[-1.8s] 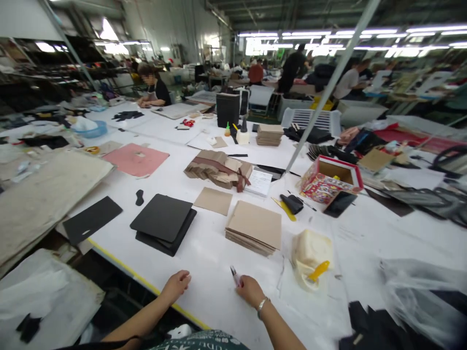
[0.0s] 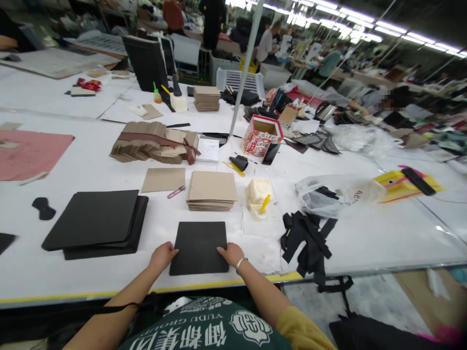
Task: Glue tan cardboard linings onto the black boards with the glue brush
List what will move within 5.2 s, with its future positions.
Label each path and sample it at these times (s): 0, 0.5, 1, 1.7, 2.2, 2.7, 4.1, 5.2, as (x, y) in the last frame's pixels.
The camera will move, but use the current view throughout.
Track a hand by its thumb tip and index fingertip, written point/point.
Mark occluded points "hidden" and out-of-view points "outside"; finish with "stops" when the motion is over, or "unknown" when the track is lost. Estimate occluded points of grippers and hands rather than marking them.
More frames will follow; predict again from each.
yellow glue brush: (265, 203) (266, 203) (278, 217) (271, 222) (215, 175) (203, 172) (265, 195) (235, 200)
tan cardboard lining: (212, 186) (212, 186) (212, 186) (212, 186) (212, 186) (212, 186) (212, 186) (212, 167)
left hand: (177, 251)/(172, 253) (182, 252)/(177, 253) (183, 252)/(178, 253) (203, 216)/(206, 211) (218, 210)/(219, 196) (219, 210)/(218, 196) (219, 197)/(221, 193) (208, 181)/(209, 178)
right hand: (218, 248)/(225, 251) (262, 206)/(267, 206) (276, 214)/(273, 216) (266, 220)/(266, 217) (211, 172)/(211, 175) (199, 170)/(200, 173) (257, 193)/(255, 190) (233, 199)/(232, 199)

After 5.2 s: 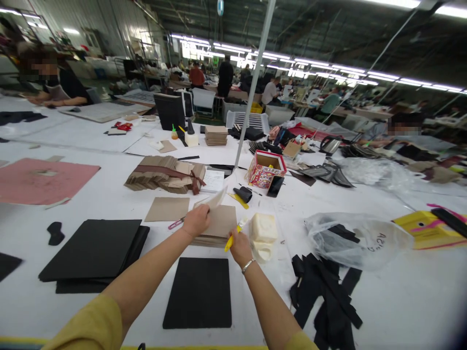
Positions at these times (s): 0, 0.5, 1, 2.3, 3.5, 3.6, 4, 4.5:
yellow glue brush: (233, 237) (221, 238) hidden (231, 289) stops
tan cardboard lining: (212, 201) (174, 219) (190, 235) (198, 282) stops
left hand: (205, 216)/(206, 213) (166, 240)/(158, 228) (154, 253)/(159, 246) (170, 288)/(169, 296) stops
right hand: (231, 236)/(230, 236) (212, 236)/(217, 237) unknown

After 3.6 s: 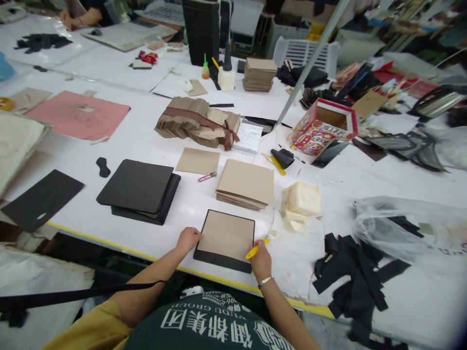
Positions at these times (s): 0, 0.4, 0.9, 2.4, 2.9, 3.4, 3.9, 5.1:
left hand: (202, 235)/(200, 238) (202, 235)/(200, 238) (203, 235)/(199, 239) (211, 251)/(215, 233) unknown
right hand: (253, 246)/(254, 246) (253, 247)/(254, 246) (254, 247)/(255, 246) (262, 251)/(260, 246) (254, 255)/(253, 248) (252, 244)/(255, 242) (247, 245)/(247, 239) (246, 245)/(249, 238)

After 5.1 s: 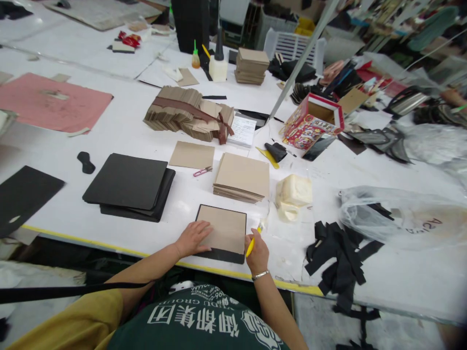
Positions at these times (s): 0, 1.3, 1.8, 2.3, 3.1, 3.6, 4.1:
yellow glue brush: (254, 240) hidden (306, 266) (320, 278) (259, 241) (253, 226) (249, 218)
black fabric strip: hidden hidden hidden hidden (232, 239) (222, 221) (223, 213)
left hand: (207, 246)/(210, 229) (203, 249)/(211, 241) (202, 249)/(210, 241) unknown

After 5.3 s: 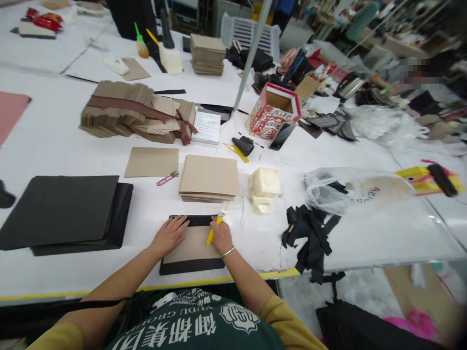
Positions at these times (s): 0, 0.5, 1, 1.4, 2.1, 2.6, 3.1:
yellow glue brush: (216, 226) (319, 267) (323, 258) (320, 256) (282, 248) (271, 241) (220, 250)
bunch of black fabric strips: hidden hidden hidden (314, 263) (281, 246) (276, 259) (276, 259)
right hand: (211, 229)/(209, 225) (307, 261)/(318, 258) (312, 257)/(322, 255) (308, 250)/(318, 250) (268, 252)/(272, 245) (252, 244)/(258, 235) (208, 255)/(209, 244)

